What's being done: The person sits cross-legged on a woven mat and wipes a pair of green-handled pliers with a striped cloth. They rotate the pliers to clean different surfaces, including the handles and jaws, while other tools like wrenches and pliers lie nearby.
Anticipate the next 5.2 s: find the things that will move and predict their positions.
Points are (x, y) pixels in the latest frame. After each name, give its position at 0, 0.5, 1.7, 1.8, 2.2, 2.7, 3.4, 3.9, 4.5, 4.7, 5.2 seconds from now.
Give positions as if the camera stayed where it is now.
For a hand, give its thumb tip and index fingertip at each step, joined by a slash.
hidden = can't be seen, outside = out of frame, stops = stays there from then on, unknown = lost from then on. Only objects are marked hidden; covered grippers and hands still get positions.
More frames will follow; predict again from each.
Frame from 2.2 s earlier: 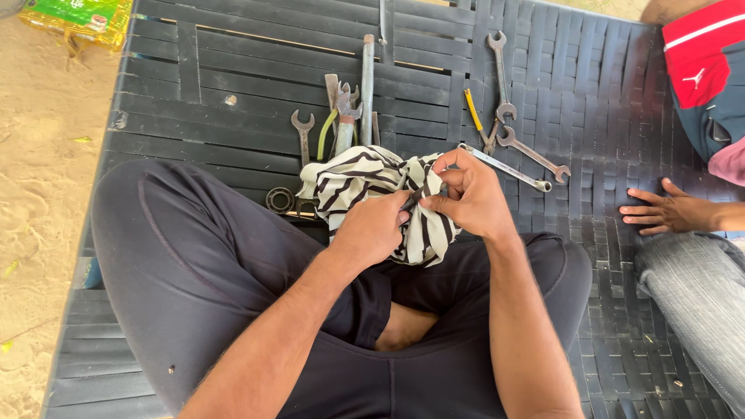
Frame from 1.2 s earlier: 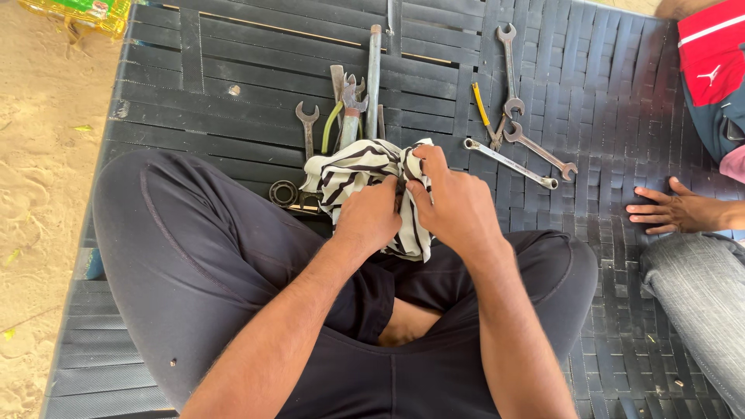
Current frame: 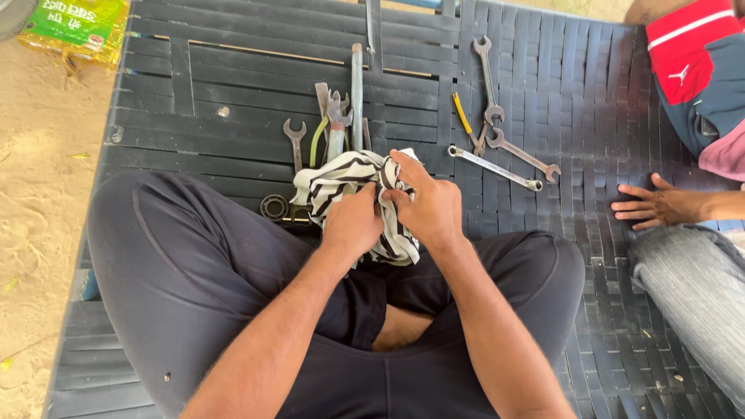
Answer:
green-handled pliers: hidden hidden (367, 203) (372, 214) (374, 209) (369, 203) (371, 205) (372, 203) (371, 198) (366, 195) (344, 190)
black-and-white striped cloth: (363, 186) (360, 186) (360, 191) (347, 185) (346, 186) (350, 185) (352, 186) (352, 185) (354, 183) (352, 183) (370, 202)
left hand: (374, 209)/(374, 199) (373, 211)/(372, 199) (383, 190)/(377, 199) (383, 189)/(377, 191) (394, 210)/(392, 192) (379, 215)/(383, 195) (378, 219)/(386, 182) (377, 217)/(386, 194) (382, 208)/(379, 176) (380, 194)/(379, 179) (353, 154)/(359, 162)
right hand: (384, 191)/(395, 149) (388, 191)/(399, 154) (415, 163)/(410, 153) (382, 177)/(379, 162) (382, 175)/(382, 163) (380, 187)/(379, 179) (386, 176)/(382, 169) (384, 183)/(391, 173) (384, 176)/(385, 166) (376, 182)/(373, 178) (379, 203)/(372, 186)

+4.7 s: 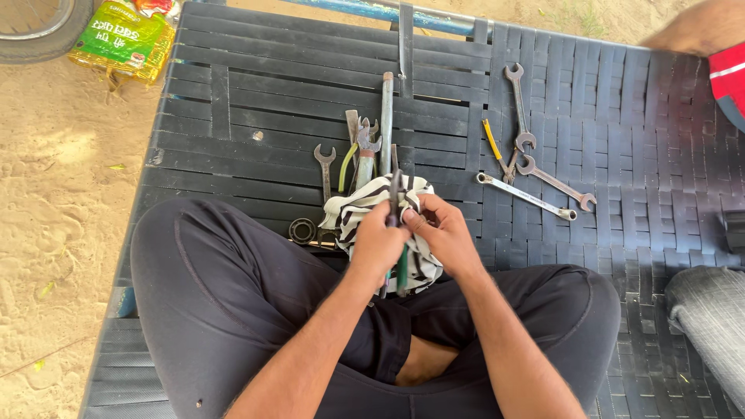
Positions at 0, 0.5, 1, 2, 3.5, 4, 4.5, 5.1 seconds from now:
green-handled pliers: (395, 227) (375, 224) (376, 224) (380, 218) (361, 195) (385, 198) (359, 190) (346, 203)
black-and-white striped cloth: (382, 215) (400, 236) (399, 229) (393, 235) (398, 243) (400, 246) stops
left hand: (410, 227)/(408, 211) (385, 189)/(389, 196) (379, 199)/(389, 201) (370, 189)/(389, 186) (363, 187)/(369, 181) (394, 201)/(397, 184) (355, 185)/(354, 172) (350, 190)/(351, 177)
right hand: (406, 216)/(403, 210) (410, 238)/(402, 220) (386, 235)/(382, 225) (402, 215)/(387, 204) (413, 221)/(405, 211) (414, 213)/(409, 204) (400, 226)/(388, 228) (388, 240)/(381, 245)

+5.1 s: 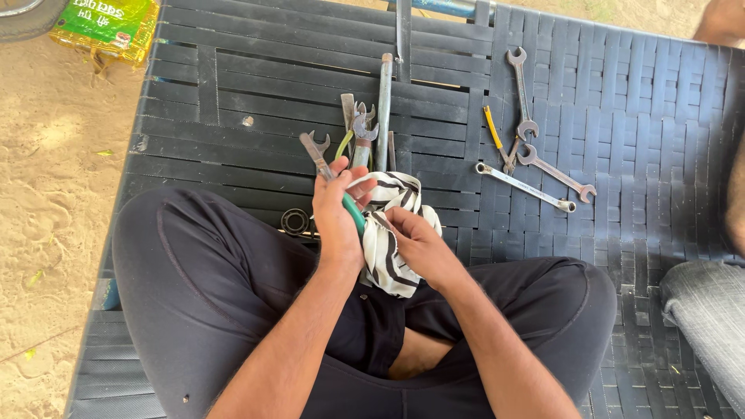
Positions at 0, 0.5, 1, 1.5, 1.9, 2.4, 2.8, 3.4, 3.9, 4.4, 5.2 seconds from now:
green-handled pliers: (339, 189) (361, 188) (338, 187) (341, 181) (359, 179) (374, 185) (362, 183) (344, 185) (337, 177) (340, 177) (325, 177)
black-and-white striped cloth: (391, 236) (394, 237) (395, 227) (389, 232) (392, 236) (393, 240) (389, 231) (388, 225) (377, 219) (377, 218) (373, 232)
left hand: (343, 175)/(345, 160) (367, 179)/(366, 159) (340, 174)/(326, 146) (353, 180)/(344, 151) (382, 177)/(363, 150) (393, 182)/(380, 161) (377, 176)/(382, 176) (359, 177)/(357, 169) (355, 168)/(350, 162) (359, 183)/(358, 164) (341, 168)/(341, 170)
right hand: (383, 227)/(376, 231) (381, 230)/(374, 218) (413, 242)/(394, 199) (392, 245)/(379, 203) (399, 231)/(387, 197) (408, 218)/(404, 184) (394, 218)/(396, 187) (389, 222)/(380, 196) (386, 235)/(374, 196) (386, 237)/(370, 206) (386, 235)/(365, 209)

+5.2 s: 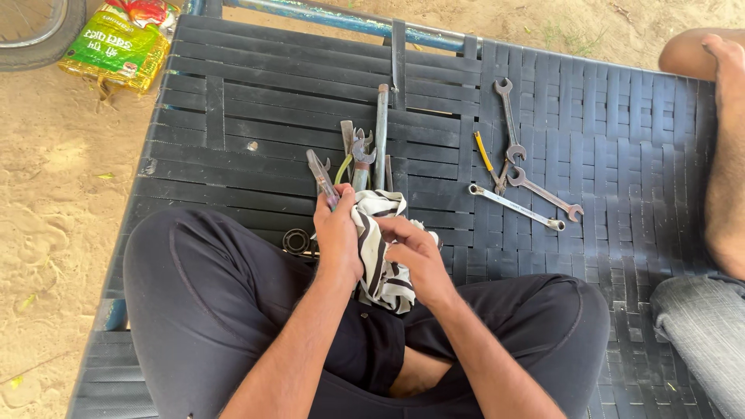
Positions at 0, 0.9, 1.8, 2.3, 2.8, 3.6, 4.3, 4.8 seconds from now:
green-handled pliers: (333, 199) (355, 182) (363, 171) (367, 173) (365, 175) (389, 194) (399, 204) (403, 217)
black-and-white striped cloth: (378, 250) (382, 248) (382, 254) (384, 246) (386, 241) (391, 254) (398, 247) (402, 247)
left hand: (348, 191)/(348, 193) (365, 179)/(372, 170) (364, 175)/(382, 183) (367, 178)/(387, 182) (364, 172)/(387, 172) (396, 201)/(387, 193) (394, 224)/(394, 195) (415, 224)/(395, 185)
right hand: (390, 253)/(370, 229) (379, 233)/(371, 212) (381, 236)/(374, 222) (388, 222)/(382, 202) (393, 214)/(386, 194) (399, 182)/(396, 174) (417, 178)/(414, 187) (430, 194)/(427, 174)

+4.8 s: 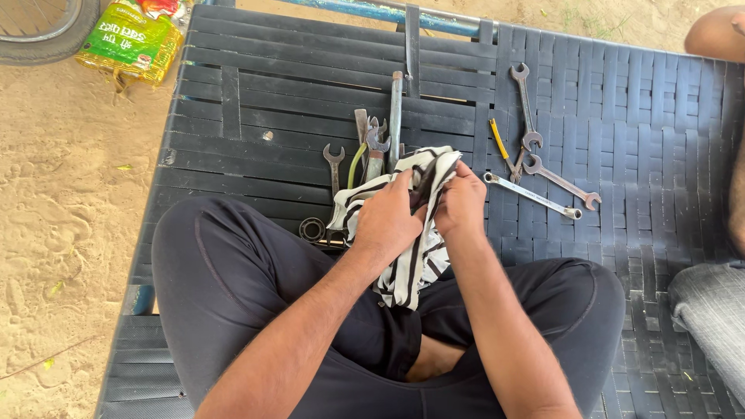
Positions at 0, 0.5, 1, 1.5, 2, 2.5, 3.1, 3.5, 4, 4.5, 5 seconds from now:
green-handled pliers: (416, 200) (413, 192) (417, 194) (416, 191) (402, 191) (405, 192) (412, 192) (390, 190) (357, 177) (348, 159) (350, 164)
black-and-white striped cloth: (414, 230) (416, 228) (419, 226) (421, 225) (416, 222) (416, 225) (419, 229) (441, 209) (398, 230) (394, 230) (433, 204)
left hand: (428, 207)/(408, 168) (425, 199)/(400, 186) (428, 195)/(400, 171) (425, 198)/(407, 176) (413, 194)/(395, 173) (410, 203)/(405, 177) (423, 198)/(414, 173) (381, 162)/(396, 163) (343, 137)/(352, 154) (377, 157)/(358, 154) (353, 147)/(353, 138)
right hand: (443, 176)/(439, 157) (426, 176)/(424, 161) (442, 167)/(433, 160) (447, 166)/(447, 158) (417, 181)/(418, 168) (423, 177)/(422, 162) (437, 170)/(430, 169) (489, 153)/(465, 147) (395, 192)/(383, 190) (381, 211)/(384, 208) (501, 158)/(478, 146)

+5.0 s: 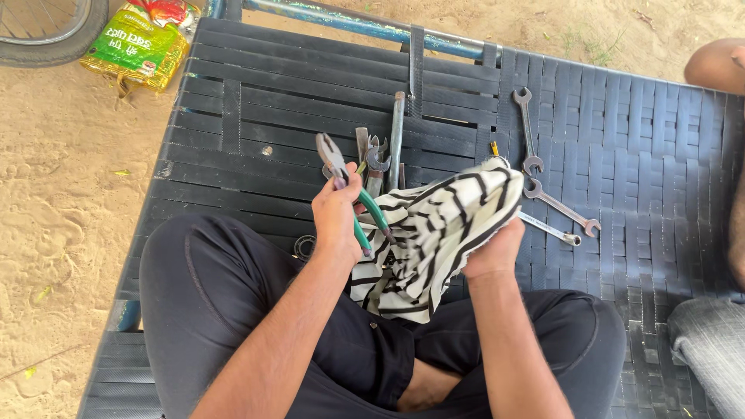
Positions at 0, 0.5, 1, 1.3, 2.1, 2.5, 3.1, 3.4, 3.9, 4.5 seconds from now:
green-handled pliers: (352, 192) (382, 201) (404, 238) (398, 249) (396, 238) (360, 208) (375, 215) (367, 214) (367, 204) (355, 206)
black-and-white striped cloth: (433, 236) (404, 253) (404, 237) (405, 243) (410, 252) (408, 247) (401, 266) (400, 261) stops
left hand: (355, 177)/(355, 166) (397, 190)/(406, 188) (401, 224)/(414, 212) (392, 221)/(396, 195) (404, 216)/(403, 206) (363, 170)/(367, 184) (383, 197)/(396, 179) (360, 169)/(380, 174) (357, 167)/(366, 163) (338, 165)/(353, 170)
right hand: (502, 194)/(480, 181) (410, 211)/(407, 197) (416, 198)/(412, 210) (400, 212)/(402, 225) (416, 206)/(416, 206) (419, 218)/(417, 195) (394, 233)/(385, 210) (396, 233)/(393, 229) (397, 227)/(388, 223) (388, 229)/(375, 230)

